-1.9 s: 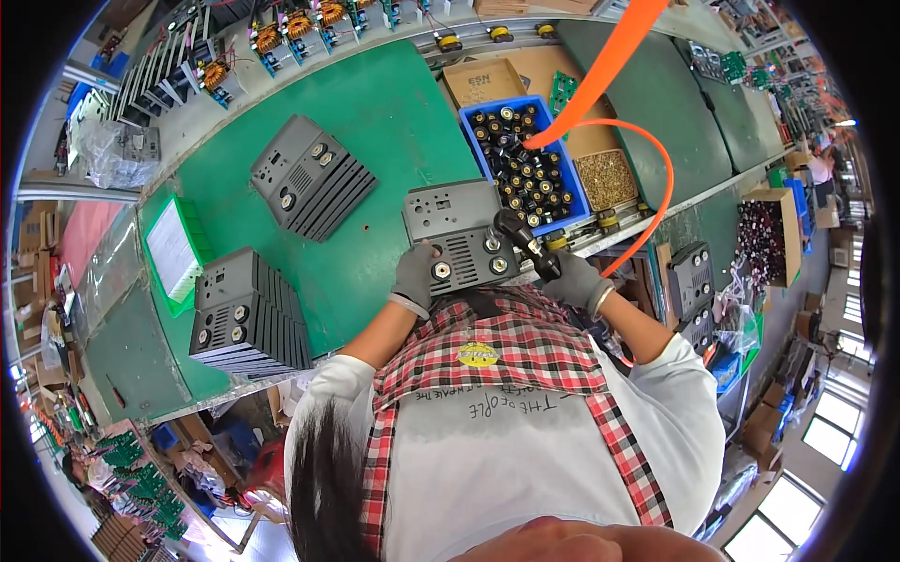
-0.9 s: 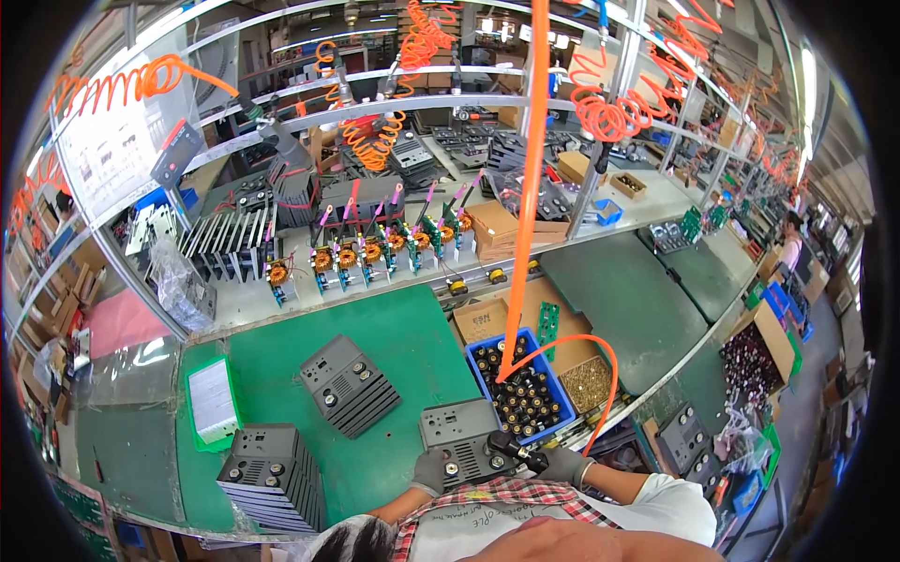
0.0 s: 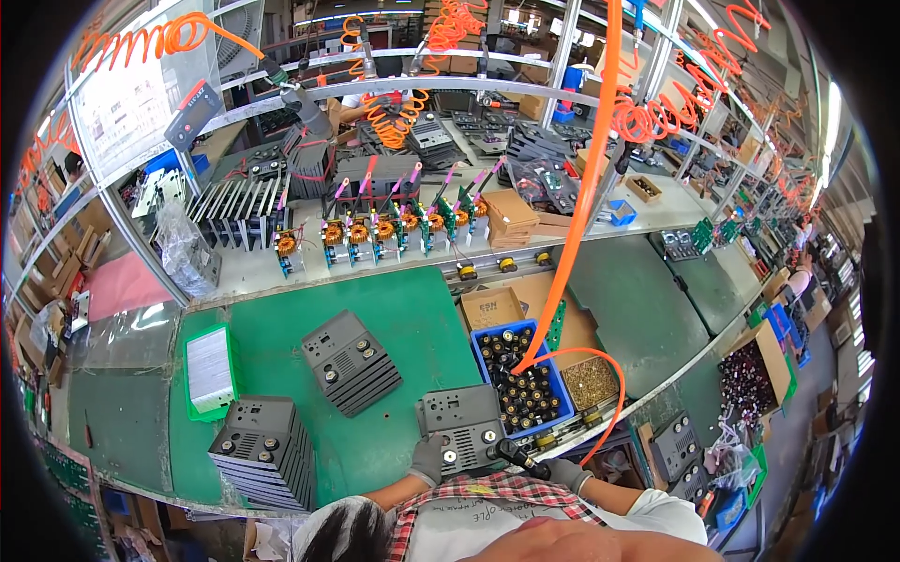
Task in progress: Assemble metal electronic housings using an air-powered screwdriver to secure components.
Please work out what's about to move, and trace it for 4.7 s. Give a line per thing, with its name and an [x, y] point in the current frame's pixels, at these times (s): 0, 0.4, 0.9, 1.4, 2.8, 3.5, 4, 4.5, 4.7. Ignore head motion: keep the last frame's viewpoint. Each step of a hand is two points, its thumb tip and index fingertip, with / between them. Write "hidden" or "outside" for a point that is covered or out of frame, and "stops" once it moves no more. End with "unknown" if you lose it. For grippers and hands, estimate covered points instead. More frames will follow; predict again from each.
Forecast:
black air-powered screwdriver with orange hose: [519, 458] [519, 459] [479, 452] [480, 451] [517, 422] [506, 423] [505, 432] [510, 439] [508, 442]
gray housing panel with sockets: [465, 427] [464, 428] [461, 420] [464, 422] [338, 337] [337, 345] stops
left hand: [439, 436]/[443, 440] [439, 435]/[443, 439] [435, 428]/[447, 438] [448, 434]/[451, 439] [317, 365]/[311, 368] [424, 434]/[410, 437] [441, 436]/[440, 426] [431, 431]/[437, 443] [429, 429]/[438, 441]
right hand: [526, 479]/[538, 473] [526, 481]/[539, 472] [506, 471]/[501, 455] [504, 469]/[506, 460] [530, 461]/[532, 443] [525, 458]/[529, 445] [520, 465]/[525, 454] [523, 472]/[527, 460] [522, 472]/[526, 460]

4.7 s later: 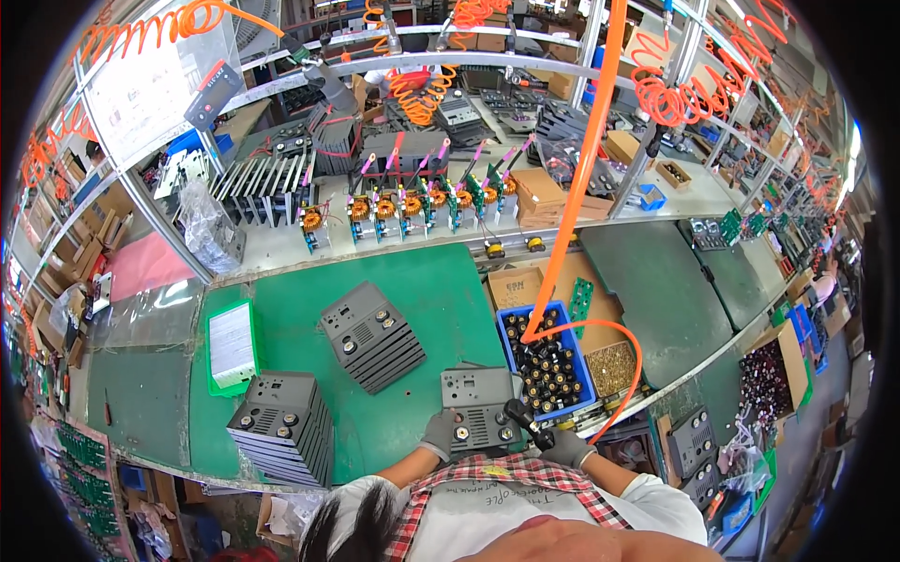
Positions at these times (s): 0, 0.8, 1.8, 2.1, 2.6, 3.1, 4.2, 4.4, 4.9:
black air-powered screwdriver with orange hose: [529, 424] [524, 424] [516, 427] [511, 424] [484, 421] [499, 415] [536, 415] stops
gray housing panel with sockets: [480, 407] [471, 406] [460, 399] [460, 398] [478, 372] [485, 360] hidden hidden hidden
gray housing panel with sockets: hidden hidden hidden hidden hidden [481, 429] [481, 429] [478, 398] [468, 395]
left hand: [451, 407]/[459, 420] [453, 417]/[451, 418] [427, 413]/[433, 410] [435, 397]/[442, 405] [442, 375]/[445, 385] [456, 370]/[458, 374] [370, 318]/[361, 316] [449, 384]/[440, 384] [440, 408]/[434, 407]
right hand: [540, 456]/[545, 444] [532, 459]/[544, 441] [519, 463]/[526, 446] [531, 461]/[531, 448] [513, 459]/[507, 427] [517, 455]/[515, 424] [546, 452]/[550, 431] stops

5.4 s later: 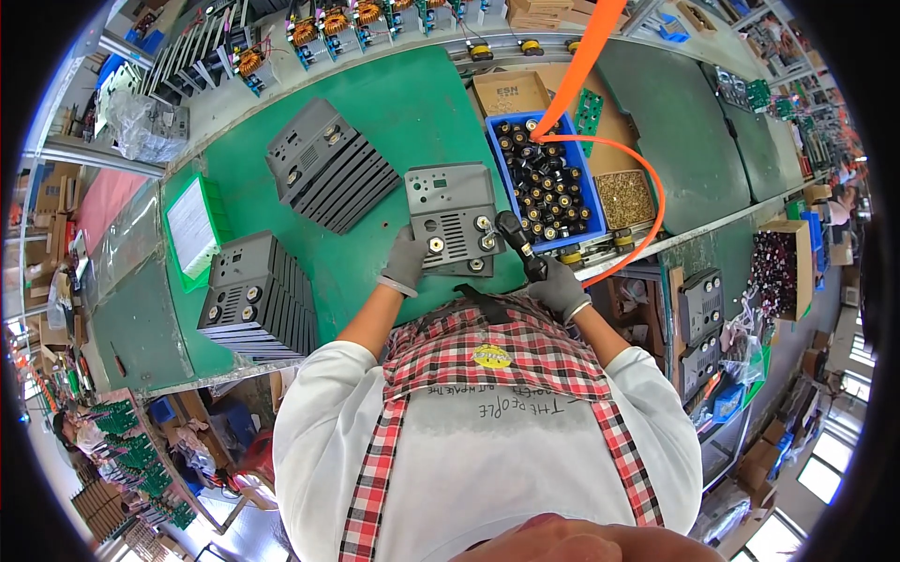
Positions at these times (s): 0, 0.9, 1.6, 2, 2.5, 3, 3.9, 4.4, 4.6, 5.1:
black air-powered screwdriver with orange hose: [520, 243] [511, 231] [526, 253] [524, 254] [503, 256] [498, 249] [539, 241] [537, 235] [535, 243] [528, 246]
gray housing panel with sockets: [454, 214] [448, 224] [454, 225] [454, 223] [471, 205] [470, 181] [302, 143] [309, 139] [301, 141] [301, 141]
gray housing panel with sockets: [465, 268] [465, 268] [465, 268] [465, 268] [465, 268] [465, 268] [465, 268] [465, 268] [465, 268] [461, 214]
left hand: [429, 244]/[426, 229] [421, 234]/[430, 243] [427, 232]/[435, 243] [428, 231]/[436, 241] [442, 216]/[448, 224] [436, 194]/[444, 203] [270, 177]/[271, 180] [279, 183]/[277, 181] [325, 146]/[312, 140] [437, 220]/[436, 225]
right hand: [529, 289]/[536, 268] [520, 276]/[526, 262] [538, 294]/[543, 274] [536, 297]/[543, 276] [528, 299]/[529, 270] [514, 298]/[516, 262] [545, 292]/[548, 266] [544, 287]/[548, 263] [546, 289]/[551, 265] [536, 292]/[542, 269]

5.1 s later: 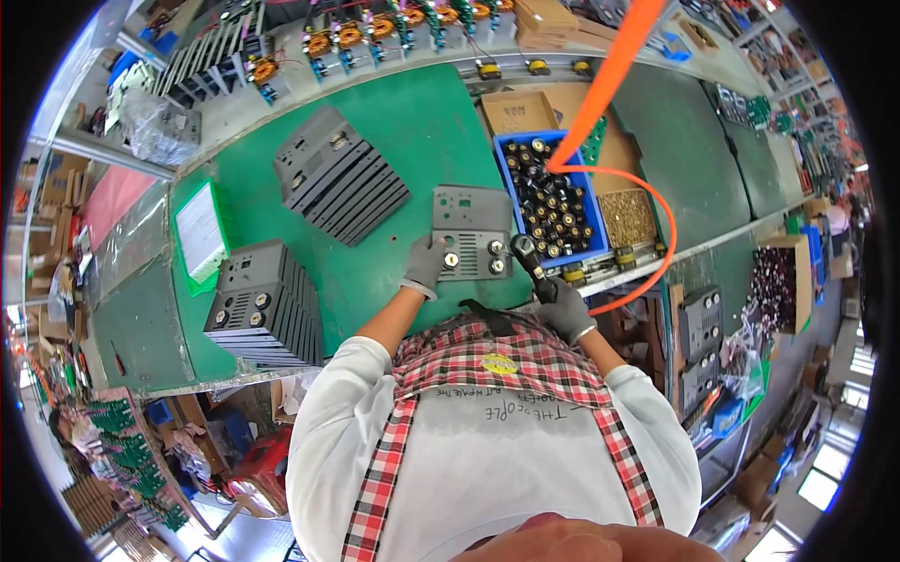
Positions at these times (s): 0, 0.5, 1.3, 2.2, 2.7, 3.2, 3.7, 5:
black air-powered screwdriver with orange hose: [533, 266] [521, 259] [522, 269] [507, 267] [495, 273] [493, 273] [493, 266] outside
gray housing panel with sockets: [471, 233] [470, 234] [462, 231] [473, 226] [473, 224] [476, 225] [488, 234] [483, 215]
right hand: [540, 311]/[547, 288] [531, 300]/[537, 281] [527, 310]/[539, 292] [521, 307]/[528, 285] [513, 306]/[518, 287] [509, 305]/[516, 286] [521, 287]/[521, 265] [585, 7]/outside

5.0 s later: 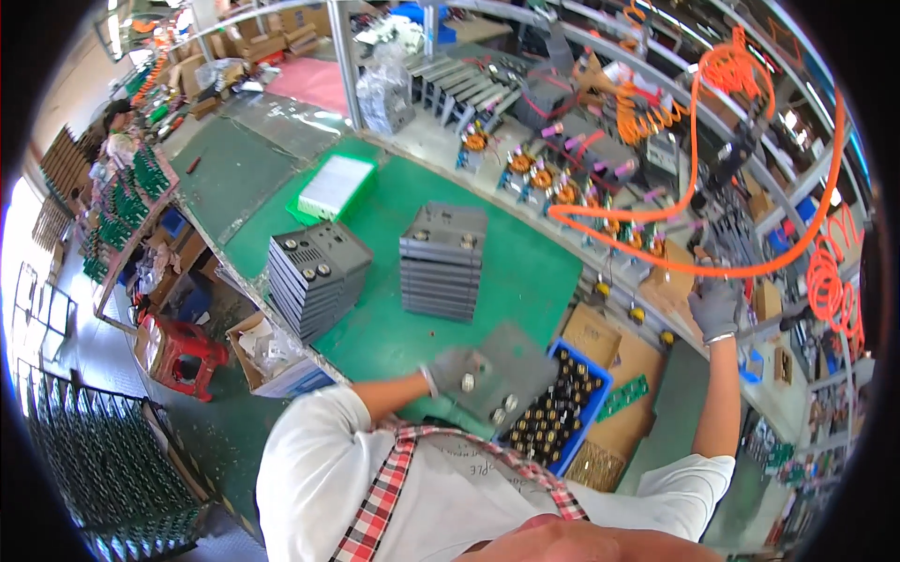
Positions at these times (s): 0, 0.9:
gray housing panel with sockets: [503, 375] [448, 210]
left hand: [471, 372]/[476, 364] [401, 215]/[412, 210]
right hand: [702, 291]/[706, 261] outside

